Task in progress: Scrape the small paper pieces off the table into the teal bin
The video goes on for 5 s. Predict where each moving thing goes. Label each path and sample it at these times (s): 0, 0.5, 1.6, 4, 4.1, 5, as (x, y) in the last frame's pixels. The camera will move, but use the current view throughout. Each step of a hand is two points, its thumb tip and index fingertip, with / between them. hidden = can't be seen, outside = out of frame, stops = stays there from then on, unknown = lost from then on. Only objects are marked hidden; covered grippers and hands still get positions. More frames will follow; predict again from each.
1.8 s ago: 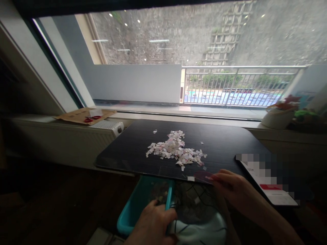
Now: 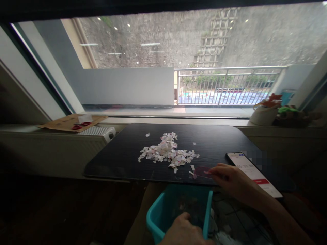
teal plastic bin: (181, 213) (181, 214) (181, 213) hidden hidden (145, 213)
clear pink plastic protractor: (203, 172) (199, 172) (205, 170) (205, 163) (207, 163) (199, 166)
right hand: (212, 172)/(208, 176) (208, 172)/(205, 177) (212, 173)/(208, 176) (212, 167)/(208, 168) (215, 167)/(211, 168) (208, 168)/(206, 170)

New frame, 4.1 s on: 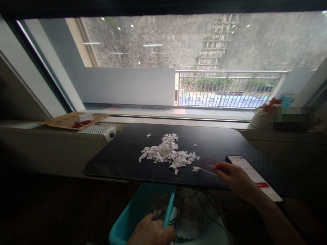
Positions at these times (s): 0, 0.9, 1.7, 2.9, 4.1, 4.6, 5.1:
teal plastic bin: hidden (145, 214) (144, 214) (182, 211) hidden hidden (141, 210)
clear pink plastic protractor: (208, 165) (200, 168) (201, 165) (205, 172) (205, 163) (204, 174) (203, 183)
right hand: (215, 169)/(212, 170) (209, 170)/(207, 172) (209, 169)/(206, 171) (213, 178)/(215, 187) (213, 169)/(208, 171) (213, 181)/(208, 184) (212, 184)/(208, 191)

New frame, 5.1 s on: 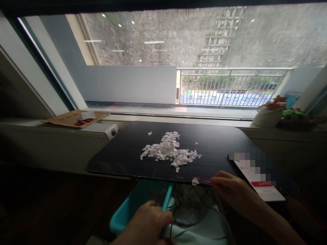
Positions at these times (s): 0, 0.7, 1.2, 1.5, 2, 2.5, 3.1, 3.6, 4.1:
teal plastic bin: (143, 207) (137, 210) (137, 212) (137, 211) (140, 211) stops
clear pink plastic protractor: (203, 181) (184, 163) (192, 167) (194, 163) (198, 172) (198, 177) (195, 179) (196, 178) (200, 183)
left hand: (161, 244)/(169, 241) outside/(162, 238) outside/(163, 240) outside/(165, 238) outside/(164, 242) outside/(166, 240) outside/(170, 235) outside/(170, 236) outside/(170, 237)
right hand: (213, 182)/(209, 189) (192, 167)/(188, 170) (201, 171)/(199, 176) (203, 168)/(199, 172) (206, 176)/(204, 180) (206, 180)/(201, 185) (203, 179)/(196, 181) (207, 181)/(199, 183) (210, 185)/(203, 188)

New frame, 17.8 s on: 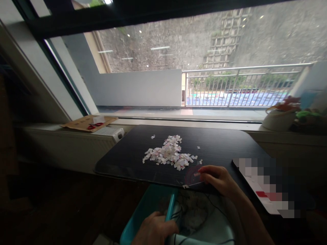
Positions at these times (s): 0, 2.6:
clear pink plastic protractor: (193, 178) (205, 170)
left hand: outside/(173, 243) outside/(170, 237)
right hand: (202, 175)/(198, 174) (214, 168)/(209, 165)

